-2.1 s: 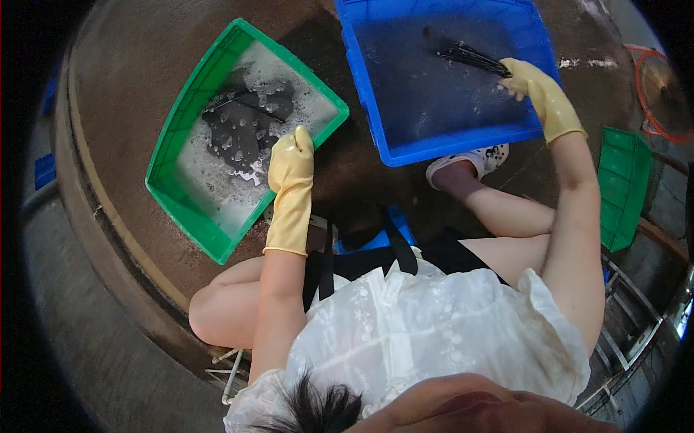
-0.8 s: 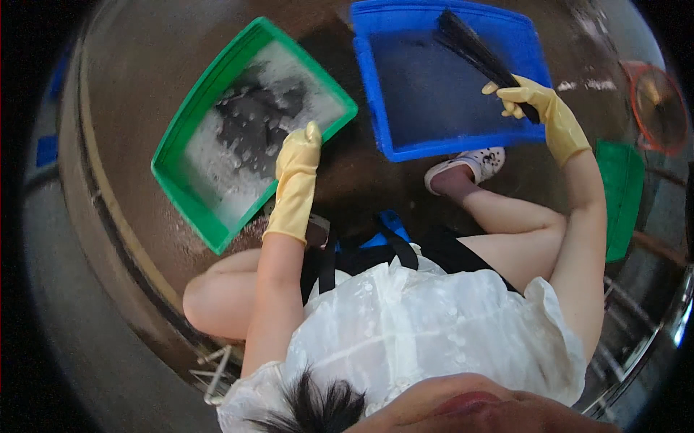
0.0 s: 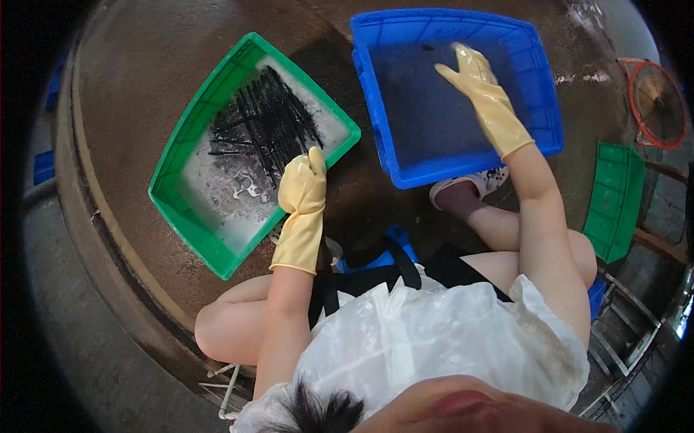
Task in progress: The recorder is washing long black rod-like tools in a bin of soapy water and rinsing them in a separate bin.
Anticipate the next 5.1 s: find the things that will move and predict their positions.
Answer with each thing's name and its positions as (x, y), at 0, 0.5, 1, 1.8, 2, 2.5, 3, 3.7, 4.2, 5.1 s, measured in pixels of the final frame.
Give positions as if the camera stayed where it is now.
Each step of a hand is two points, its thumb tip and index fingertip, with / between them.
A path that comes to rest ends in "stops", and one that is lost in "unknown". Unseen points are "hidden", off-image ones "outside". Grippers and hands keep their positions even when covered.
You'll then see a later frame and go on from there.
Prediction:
bundle of black rods: hidden hidden hidden (446, 75) (465, 75) (487, 74) (480, 73) (469, 73) (492, 78) (483, 73)
right hand: (435, 66)/(448, 45) (450, 63)/(450, 58) (384, 116)/(400, 98) (464, 97)/(466, 87) (480, 96)/(491, 80) (483, 95)/(503, 88) (489, 108)/(502, 101) (478, 100)/(486, 90) (492, 107)/(499, 98) (496, 94)/(498, 92)

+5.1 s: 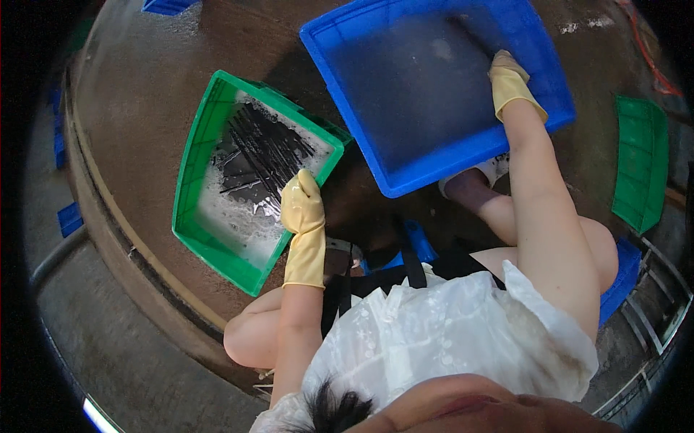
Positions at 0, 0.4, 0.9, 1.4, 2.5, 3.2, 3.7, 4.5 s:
bundle of black rods: (476, 40) (478, 36) (479, 37) (447, 41) (411, 57) (388, 98) (423, 70) (563, 73)
right hand: (496, 61)/(497, 58) (494, 68)/(499, 53) (499, 65)/(495, 55) (466, 46)/(469, 49) (436, 46)/(433, 32) (416, 111)/(413, 97) (440, 84)/(444, 79) (586, 107)/(587, 103)

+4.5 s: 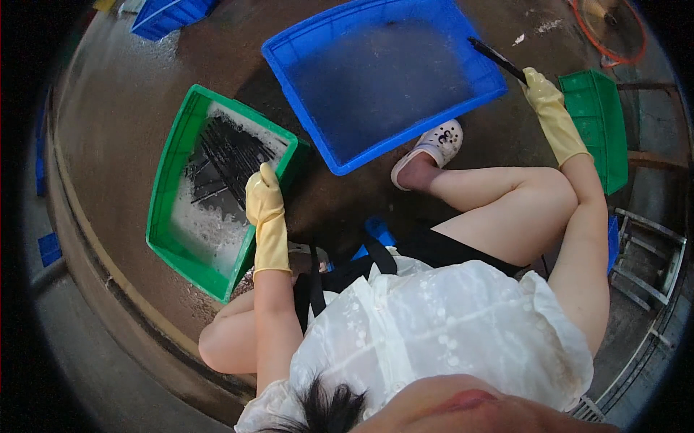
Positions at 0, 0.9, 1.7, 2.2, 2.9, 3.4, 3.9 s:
bundle of black rods: (502, 62) (241, 129) (218, 161) hidden hidden hidden hidden
left hand: (265, 163)/(269, 178) (284, 193)/(275, 193) (214, 164)/(202, 200) (269, 127)/(224, 139) (229, 216)/(230, 227) (267, 164)/(254, 162) (269, 163)/(275, 175)
right hand: (529, 86)/(530, 83) (241, 136)/(254, 140) (303, 123)/(293, 94) (308, 122)/(297, 91) (301, 120)/(294, 90) (332, 109)/(320, 91) (399, 72)/(409, 50)

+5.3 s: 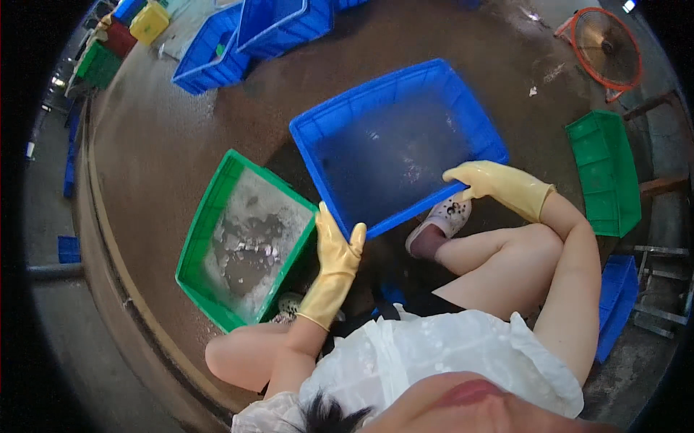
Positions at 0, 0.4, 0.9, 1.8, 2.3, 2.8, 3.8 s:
blue plastic bin of cloudy water: (396, 146) (419, 133) (494, 138) (577, 210) (566, 200) (568, 194) (568, 194)
left hand: (348, 221)/(321, 201) (371, 193)/(348, 180) (453, 168)/(430, 145) (318, 202)/(294, 187) (313, 219)/(305, 217) (325, 202)/(314, 202) (275, 158)/(261, 158)
right hand: (459, 196)/(449, 178) (491, 177)/(491, 171) (458, 209)/(450, 206) (425, 211)/(411, 216) (550, 250)/(565, 246) (545, 298)/(553, 290) (453, 66)/(460, 56)

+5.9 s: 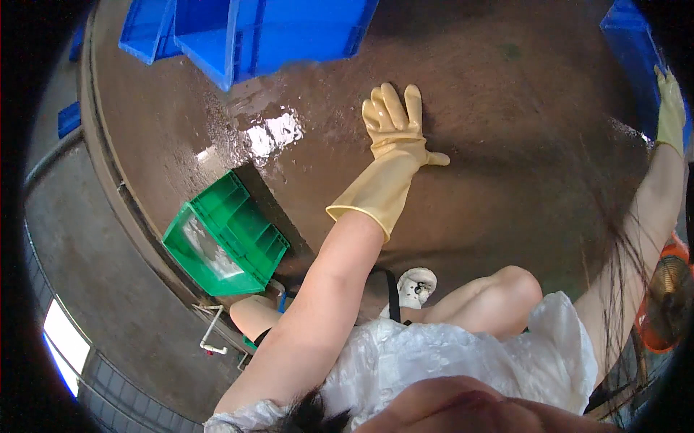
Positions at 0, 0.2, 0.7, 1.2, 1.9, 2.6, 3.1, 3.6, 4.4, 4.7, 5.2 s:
blue plastic bin of dark water and rods: (644, 67) (638, 71) (612, 91) (574, 143) (415, 243) (378, 275) (359, 274) (343, 284) stops
left hand: (442, 160)/(406, 88) (444, 160)/(408, 87) (450, 148)/(415, 80) (297, 235)/(269, 220) (273, 262)/(271, 257) (259, 256)/(258, 244) (264, 250)/(261, 234) (249, 250)/(255, 240) stops
right hand: (640, 64)/(654, 69) (637, 72)/(651, 77) (622, 100)/(638, 104) (555, 157)/(569, 169) (394, 241)/(412, 244) (387, 299)/(406, 293) (342, 281)/(366, 277) (316, 283)/(335, 273) (339, 210)/(344, 192) (299, 295)/(322, 269) (338, 248)/(366, 234)

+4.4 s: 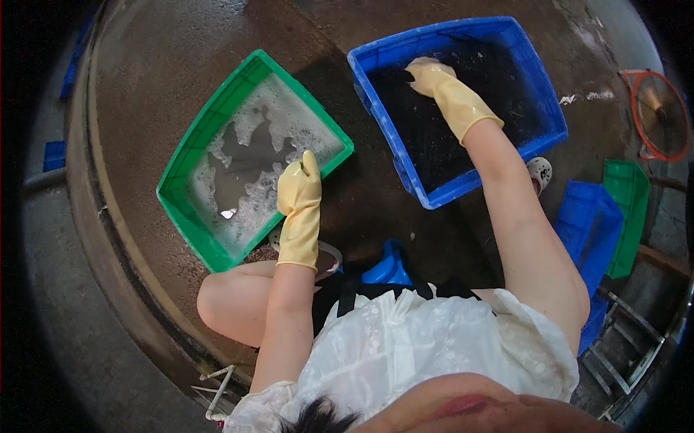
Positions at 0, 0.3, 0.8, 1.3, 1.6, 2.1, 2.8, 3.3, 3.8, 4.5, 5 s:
left hand: (311, 153)/(307, 166) (306, 153)/(303, 167) (308, 153)/(306, 165) (309, 151)/(306, 164) (308, 150)/(306, 164) (308, 152)/(305, 166) (315, 147)/(301, 148) (446, 124)/(399, 123) (441, 118)/(431, 109) (447, 121)/(416, 120) (448, 118)/(408, 122)
right hand: (414, 81)/(413, 68) (447, 23)/(450, 25) (433, 88)/(450, 77) (399, 111)/(442, 93) (424, 109)/(435, 97) (460, 85)/(479, 72) (444, 93)/(456, 89) (423, 120)/(462, 105) (440, 105)/(432, 98) (451, 105)/(466, 95) (439, 115)/(449, 110)

